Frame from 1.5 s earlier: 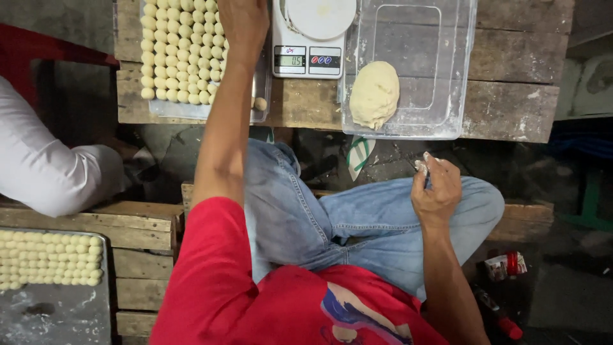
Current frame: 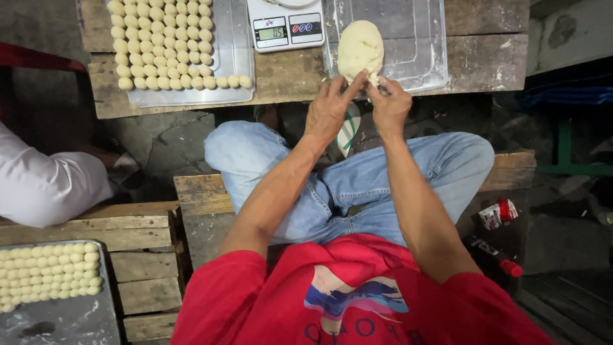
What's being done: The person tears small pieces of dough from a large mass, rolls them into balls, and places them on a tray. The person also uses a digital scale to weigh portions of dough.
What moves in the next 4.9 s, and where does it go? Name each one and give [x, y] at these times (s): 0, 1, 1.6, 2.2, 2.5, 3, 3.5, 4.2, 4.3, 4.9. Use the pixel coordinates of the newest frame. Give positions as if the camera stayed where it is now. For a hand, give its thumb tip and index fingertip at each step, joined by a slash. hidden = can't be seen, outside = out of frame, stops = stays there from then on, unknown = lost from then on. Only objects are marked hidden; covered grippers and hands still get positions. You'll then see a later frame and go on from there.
small dough ball: [374, 80] [401, 87] [371, 109] [361, 113] [355, 133] [436, 216] [386, 87] [363, 26] [366, 36] [329, 4]
left hand: [347, 92]/[359, 77] [349, 96]/[358, 77] [369, 113]/[369, 105] [366, 121]/[360, 106] [361, 141]/[358, 130] [439, 237]/[452, 211] [439, 50]/[410, 76] [366, 29]/[365, 20] [368, 35]/[370, 23] outside
right hand: [369, 86]/[377, 77] [405, 88]/[409, 86] [406, 105]/[378, 110] [382, 122]/[370, 117] [396, 149]/[374, 150] outside/[547, 257] [456, 98]/[433, 97] [376, 80]/[384, 76] [377, 79]/[378, 77] [371, 76]/[383, 68]

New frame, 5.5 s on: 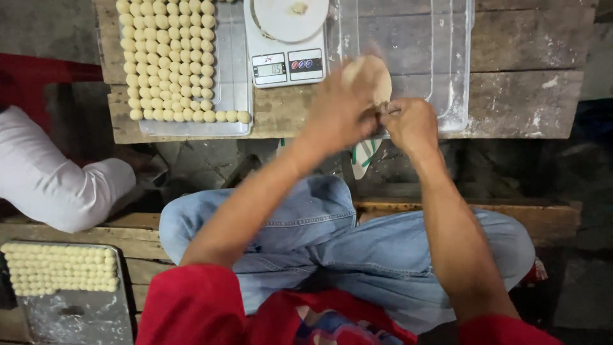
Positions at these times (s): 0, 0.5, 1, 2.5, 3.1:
left hand: [364, 114]/[378, 61] [347, 118]/[384, 87] [403, 108]/[394, 65] [363, 142]/[361, 129] [329, 73]/[320, 60]
right hand: [382, 116]/[390, 119] [392, 110]/[397, 109] [445, 73]/[416, 67] [385, 106]/[398, 90] [383, 99]/[397, 84]

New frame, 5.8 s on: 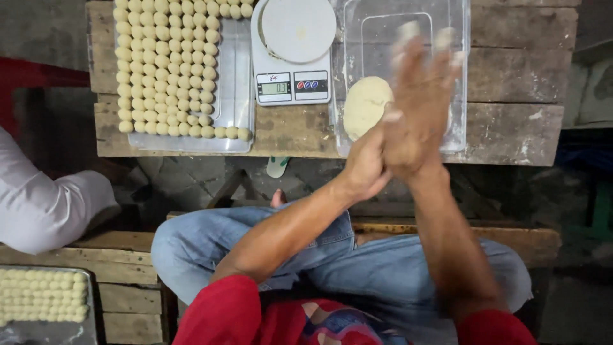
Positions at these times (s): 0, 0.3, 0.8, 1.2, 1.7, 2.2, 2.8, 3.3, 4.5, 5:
small dough ball: hidden hidden [383, 120] [304, 60] [218, 31] hidden hidden hidden hidden hidden
left hand: [381, 122]/[389, 120] [380, 120]/[404, 100] [369, 94]/[403, 91] [314, 57]/[312, 46] [214, 33]/[217, 32] [223, 30]/[208, 4] [306, 89]/[258, 68] [304, 91]/[257, 65] [357, 149]/[384, 124] [361, 146]/[383, 118]
right hand: [399, 87]/[404, 53] [358, 142]/[379, 67] [427, 110]/[435, 58] [466, 100]/[448, 61] [461, 91]/[444, 63] [459, 93]/[443, 65] [439, 105]/[456, 87] [453, 139]/[470, 116] [387, 148]/[394, 126] [391, 138]/[399, 131]

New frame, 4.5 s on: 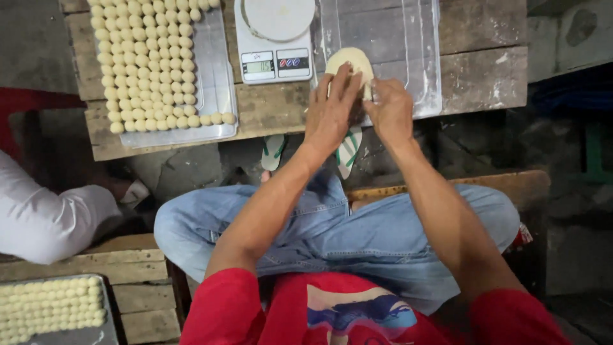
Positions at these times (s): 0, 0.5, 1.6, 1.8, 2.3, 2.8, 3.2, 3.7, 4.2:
small dough ball: hidden [374, 87] [289, 14] [286, 11] [284, 14] [284, 14] [284, 14] [284, 14] [284, 8]
left hand: [338, 106]/[358, 74] [342, 104]/[358, 71] [293, 25]/[281, 15] [274, 11]/[275, 8] [336, 83]/[332, 58] [352, 91]/[357, 78] [355, 90]/[355, 79] [363, 78]/[360, 65] [289, 9]/outside
right hand: [367, 102]/[371, 79] [367, 87]/[374, 80] [400, 53]/[386, 68] [390, 57]/[397, 91] [364, 92]/[377, 77] [366, 88]/[373, 79] [376, 72]/[379, 61] [374, 65]/[370, 59] [391, 57]/[389, 43]

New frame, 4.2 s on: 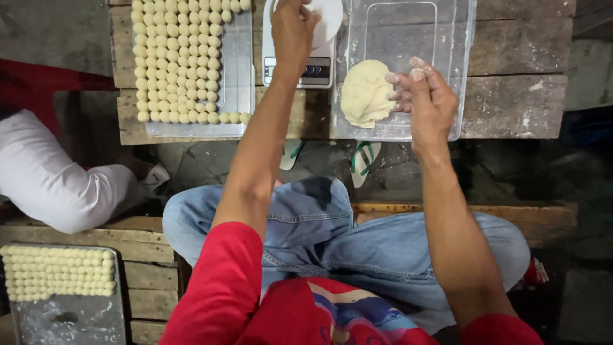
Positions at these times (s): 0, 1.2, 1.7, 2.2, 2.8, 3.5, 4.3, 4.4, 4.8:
small dough ball: [312, 15] hidden hidden hidden hidden hidden [338, 70] [333, 67] [280, 10]
left hand: [317, 16]/[312, 4] [364, 69]/[381, 58] [353, 94]/[384, 80] [394, 107]/[408, 103] [370, 79]/[401, 67] [390, 113]/[401, 107] [352, 67]/[350, 57] [345, 67]/[342, 53] [288, 16]/[280, 2]
right hand: [413, 75]/[413, 60] [363, 104]/[364, 91] [397, 101]/[406, 53] [366, 129]/[382, 66] [375, 104]/[407, 80] [382, 98]/[414, 44] [433, 76]/[428, 50] [432, 75]/[425, 51] [448, 66]/[427, 53]

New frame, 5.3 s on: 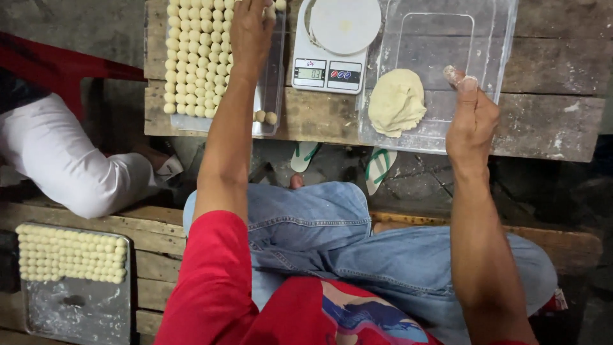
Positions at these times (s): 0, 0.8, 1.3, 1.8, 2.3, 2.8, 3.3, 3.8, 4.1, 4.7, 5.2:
small dough piece: hidden hidden [417, 110] [422, 111] [407, 95] [376, 58] [346, 23] [346, 23] [346, 23] [347, 12] [347, 5]
left hand: [267, 19]/[267, 4] [324, 44]/[319, 6] [386, 124]/[412, 97] [392, 126]/[402, 90] [406, 108]/[409, 82] [345, 21]/[345, 12] [361, 98]/[360, 75] [388, 120]/[400, 102] [408, 115]/[396, 87] [351, 16]/[348, 9] [336, 8]/[341, 12]
right hand: [470, 81]/[451, 73] [407, 121]/[432, 94] [413, 114]/[416, 99] [421, 109]/[428, 104] [457, 91]/[417, 91] [455, 88]/[460, 130] [412, 115]/[429, 100] [416, 107]/[423, 101] [435, 95]/[438, 93] [437, 91]/[441, 75] [429, 98]/[441, 80]

